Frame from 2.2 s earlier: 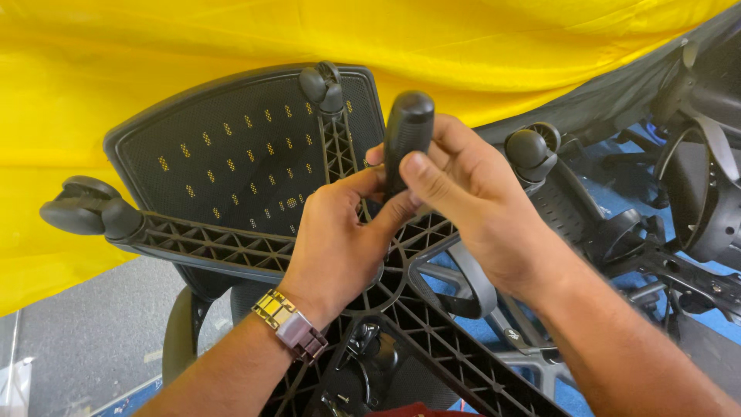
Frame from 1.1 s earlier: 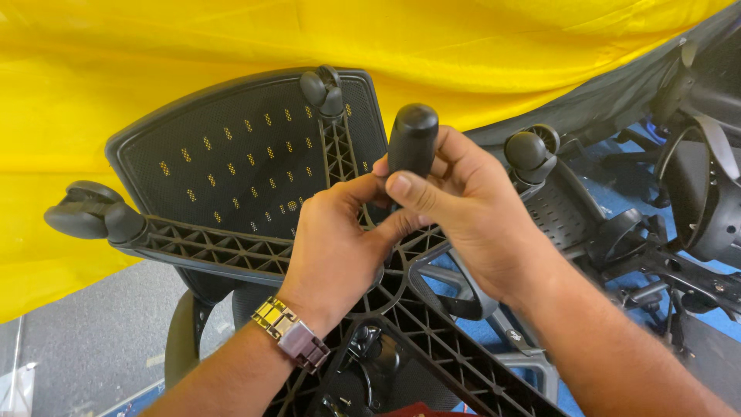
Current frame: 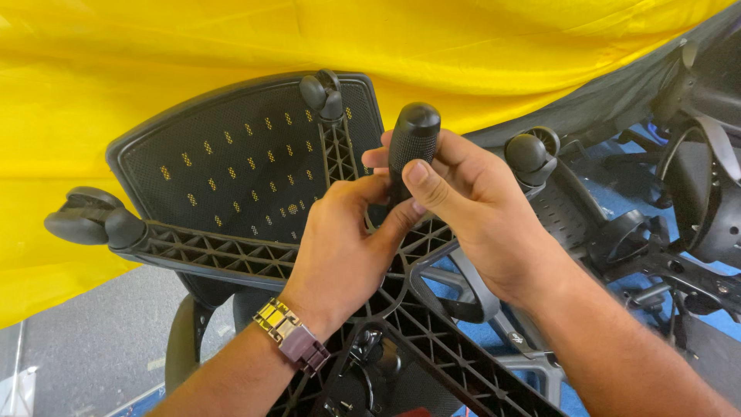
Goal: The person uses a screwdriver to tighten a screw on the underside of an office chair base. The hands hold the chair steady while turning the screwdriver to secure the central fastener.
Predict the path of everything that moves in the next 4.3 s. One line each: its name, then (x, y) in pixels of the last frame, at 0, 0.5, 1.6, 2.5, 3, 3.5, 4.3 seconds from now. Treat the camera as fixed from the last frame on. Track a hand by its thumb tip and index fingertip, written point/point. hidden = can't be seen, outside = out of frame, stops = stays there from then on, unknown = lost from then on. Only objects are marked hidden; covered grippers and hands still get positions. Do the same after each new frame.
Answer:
left hand: (425, 204)/(404, 200) (424, 205)/(409, 184) (420, 203)/(413, 191) (411, 196)/(412, 183) (418, 204)/(410, 186) (414, 207)/(404, 188) (430, 211)/(412, 189)

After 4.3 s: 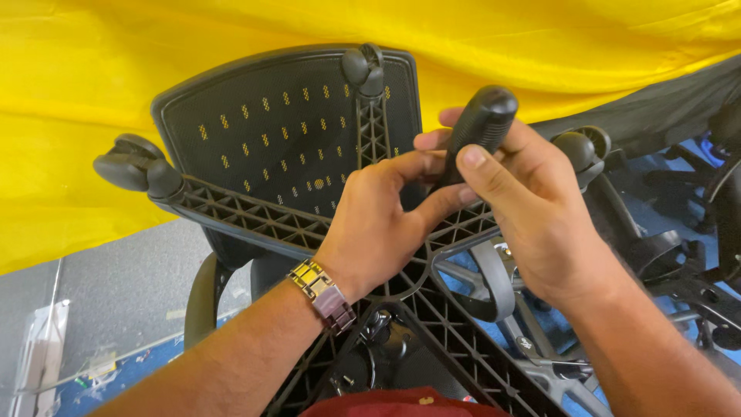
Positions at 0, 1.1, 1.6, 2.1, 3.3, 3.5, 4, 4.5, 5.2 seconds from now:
left hand: (475, 196)/(455, 173) (477, 191)/(450, 164) (478, 186)/(453, 158) (469, 192)/(452, 169) (459, 187)/(442, 168) (465, 194)/(447, 172) (465, 188)/(452, 168) (465, 188)/(450, 169) (471, 186)/(459, 167)
right hand: (474, 152)/(448, 124) (466, 145)/(444, 131) (471, 139)/(454, 123) (458, 148)/(455, 125) (465, 146)/(451, 120) (456, 156)/(465, 118) (460, 157)/(461, 125) (467, 154)/(459, 122) (457, 150)/(450, 124)

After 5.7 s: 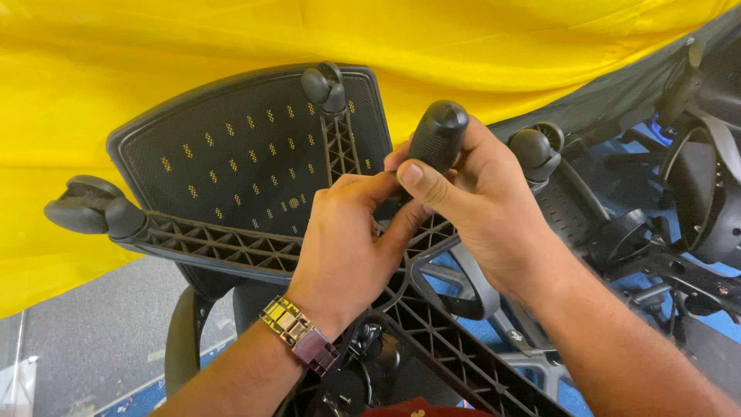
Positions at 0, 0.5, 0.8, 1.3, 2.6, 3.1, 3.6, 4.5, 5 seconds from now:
left hand: (429, 205)/(417, 188) (425, 204)/(415, 184) (430, 196)/(419, 178) (422, 193)/(420, 172) (429, 200)/(400, 167) (431, 212)/(404, 185) (433, 208)/(412, 185) stops

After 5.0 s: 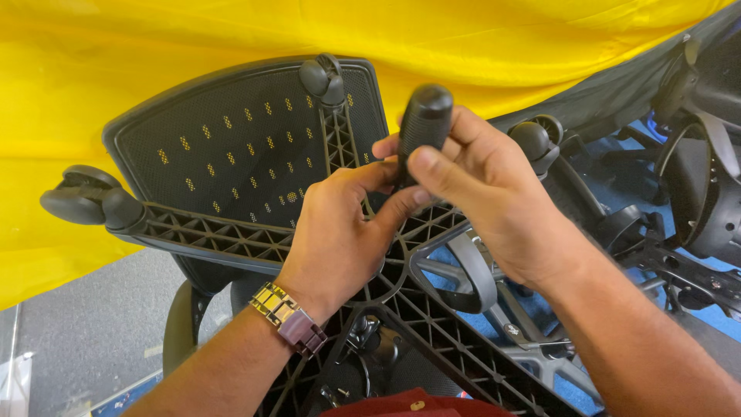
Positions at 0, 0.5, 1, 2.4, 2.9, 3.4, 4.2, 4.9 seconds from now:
right hand: (420, 157)/(402, 131) (429, 159)/(400, 135) (413, 160)/(394, 133) (422, 162)/(403, 134) (416, 161)/(392, 132) (417, 164)/(401, 137) (431, 166)/(411, 134) (411, 172)/(414, 132)

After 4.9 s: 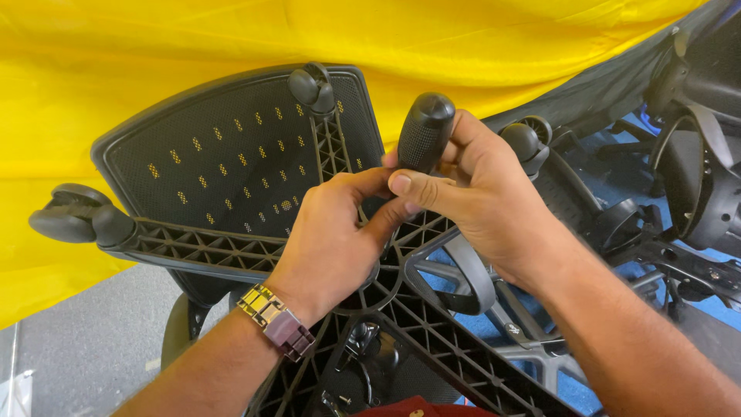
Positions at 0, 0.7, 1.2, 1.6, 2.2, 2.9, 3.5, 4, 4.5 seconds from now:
black-handled screwdriver: (419, 148) (401, 143) (405, 142) (400, 145) (399, 142) (468, 110) (449, 148) (456, 148) (457, 166)
black five-spoke chair base with casters: (364, 275) (364, 275) (364, 275) (364, 275) (364, 275) (345, 262) (337, 260) (342, 259) (342, 239)
left hand: (414, 204)/(407, 186) (408, 198)/(409, 177) (403, 200)/(404, 174) (403, 195)/(402, 182) (400, 187)/(397, 165) (425, 296)/(380, 231) (404, 282)/(382, 226) (403, 291)/(392, 229) (380, 275)/(400, 229)
right hand: (399, 176)/(402, 136) (405, 173)/(388, 149) (401, 179)/(387, 147) (404, 180)/(384, 139) (394, 181)/(387, 147) (463, 112)/(469, 81) (449, 156)/(446, 123) (452, 143)/(435, 136) (455, 171)/(450, 148)

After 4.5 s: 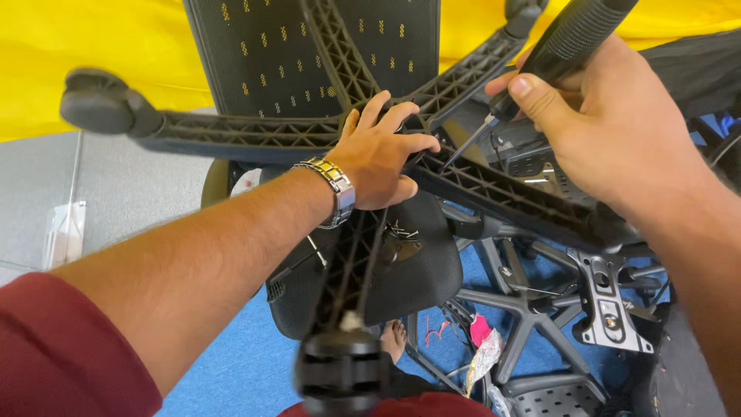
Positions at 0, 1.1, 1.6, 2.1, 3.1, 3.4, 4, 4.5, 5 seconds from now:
black-handled screwdriver: (523, 79) (460, 91) (463, 90) (458, 91) (455, 88) (464, 83) (454, 87) (439, 95) (436, 101)
left hand: (406, 193)/(436, 152) (423, 203)/(424, 187) (428, 199)/(432, 187) (430, 196)/(428, 185) (425, 195)/(419, 191) (431, 186)/(429, 185) (431, 196)/(425, 191) (433, 200)/(425, 197) (430, 194)/(424, 190)
right hand: (521, 82)/(521, 59) (458, 112)/(446, 68) (447, 117)/(441, 98) (443, 118)/(437, 96) (448, 112)/(437, 91) (458, 105)/(445, 69) (450, 121)/(443, 98) (437, 130)/(433, 111) (430, 136)/(431, 108)

